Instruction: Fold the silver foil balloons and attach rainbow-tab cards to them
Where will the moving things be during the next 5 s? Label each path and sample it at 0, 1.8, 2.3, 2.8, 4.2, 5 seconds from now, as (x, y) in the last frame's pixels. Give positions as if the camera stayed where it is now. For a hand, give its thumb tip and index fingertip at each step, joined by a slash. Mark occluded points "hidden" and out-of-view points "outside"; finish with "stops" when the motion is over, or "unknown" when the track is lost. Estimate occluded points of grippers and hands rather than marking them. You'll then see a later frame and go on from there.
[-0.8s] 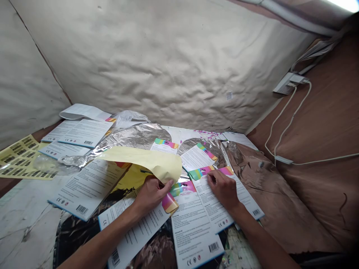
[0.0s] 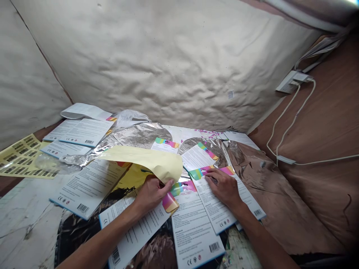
yellow sticker backing sheet: (148, 160) (151, 170) (181, 187) hidden (307, 143) (307, 143)
stack of rainbow-tab cards: (214, 202) (263, 263) (263, 263) (263, 263) (290, 257) outside
rainbow-tab card: (137, 228) (137, 228) (137, 228) (137, 228) (153, 225) (157, 256)
left hand: (173, 181)/(167, 192) (187, 220)/(184, 218) (192, 235)/(193, 221) (187, 209)/(189, 193) (169, 201)/(162, 169) (179, 208)/(182, 184)
right hand: (207, 176)/(205, 175) (225, 181)/(223, 176) (219, 182)/(210, 177) unknown

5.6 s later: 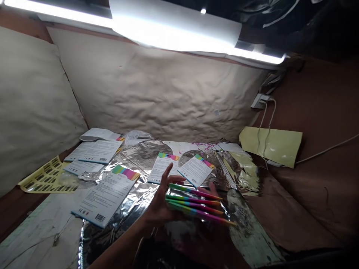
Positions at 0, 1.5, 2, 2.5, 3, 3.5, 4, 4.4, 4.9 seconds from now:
stack of rainbow-tab cards: (196, 209) (184, 182) (190, 185) (194, 187) (197, 189) (212, 205) (212, 205) (212, 205) (207, 202)
white paper strip: hidden hidden hidden hidden (136, 128) (180, 122) (212, 188) (223, 192) (215, 193)
right hand: (195, 219)/(204, 188) (192, 184)/(191, 173) unknown

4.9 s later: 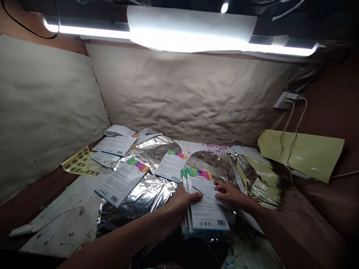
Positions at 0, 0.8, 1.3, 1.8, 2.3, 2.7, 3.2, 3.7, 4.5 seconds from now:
stack of rainbow-tab cards: (205, 200) (191, 180) (185, 183) (175, 169) (179, 173) (209, 189) (206, 190) stops
white paper strip: (219, 196) (200, 188) (194, 191) (206, 166) (185, 173) hidden hidden hidden (232, 185)
left hand: (205, 195)/(198, 183) (179, 180)/(178, 171) (185, 192)/(180, 167) (178, 173)/(174, 168) (182, 179)/(180, 173) (187, 190)/(180, 169) (186, 200)/(193, 188) (185, 192)/(189, 182) unknown
right hand: (216, 197)/(222, 200) (208, 189)/(202, 188) (204, 188)/(198, 188) (207, 174)/(206, 169) (186, 181)/(187, 170) (212, 180)/(210, 180) (207, 157)/(207, 155) (192, 150)/(194, 148) (179, 165)/(172, 164)

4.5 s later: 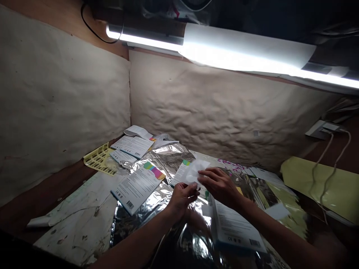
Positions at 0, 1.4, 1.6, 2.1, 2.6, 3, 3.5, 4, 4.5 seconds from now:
stack of rainbow-tab cards: (236, 224) (236, 224) (240, 217) (241, 218) (237, 216) (233, 213) (242, 205) (233, 209) (230, 210)
white paper strip: (275, 212) (275, 212) (275, 212) (293, 222) (246, 214) (242, 211) (251, 210) (242, 217) (238, 223)
small white paper sheet: (195, 172) (165, 172) stops

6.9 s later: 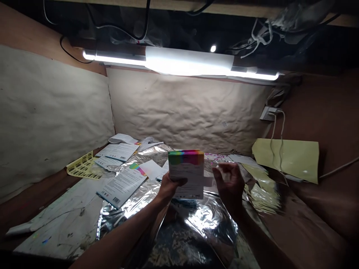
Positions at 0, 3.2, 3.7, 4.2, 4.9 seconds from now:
stack of rainbow-tab cards: (187, 175) hidden hidden (197, 178) (195, 178)

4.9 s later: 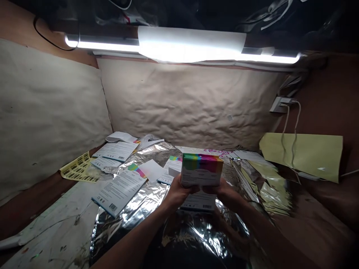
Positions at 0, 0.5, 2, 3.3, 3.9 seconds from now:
stack of rainbow-tab cards: (200, 182) (202, 181) (211, 178) (207, 184) (206, 183)
white paper strip: (200, 186) (202, 187) (181, 176) (204, 188) (204, 187)
left hand: (201, 189)/(197, 178) (201, 186)/(197, 177) (181, 172)/(190, 173) (196, 182)/(194, 169) (196, 180)/(195, 173)
right hand: (205, 191)/(198, 177) (206, 192)/(199, 177) (213, 186)/(209, 175) unknown

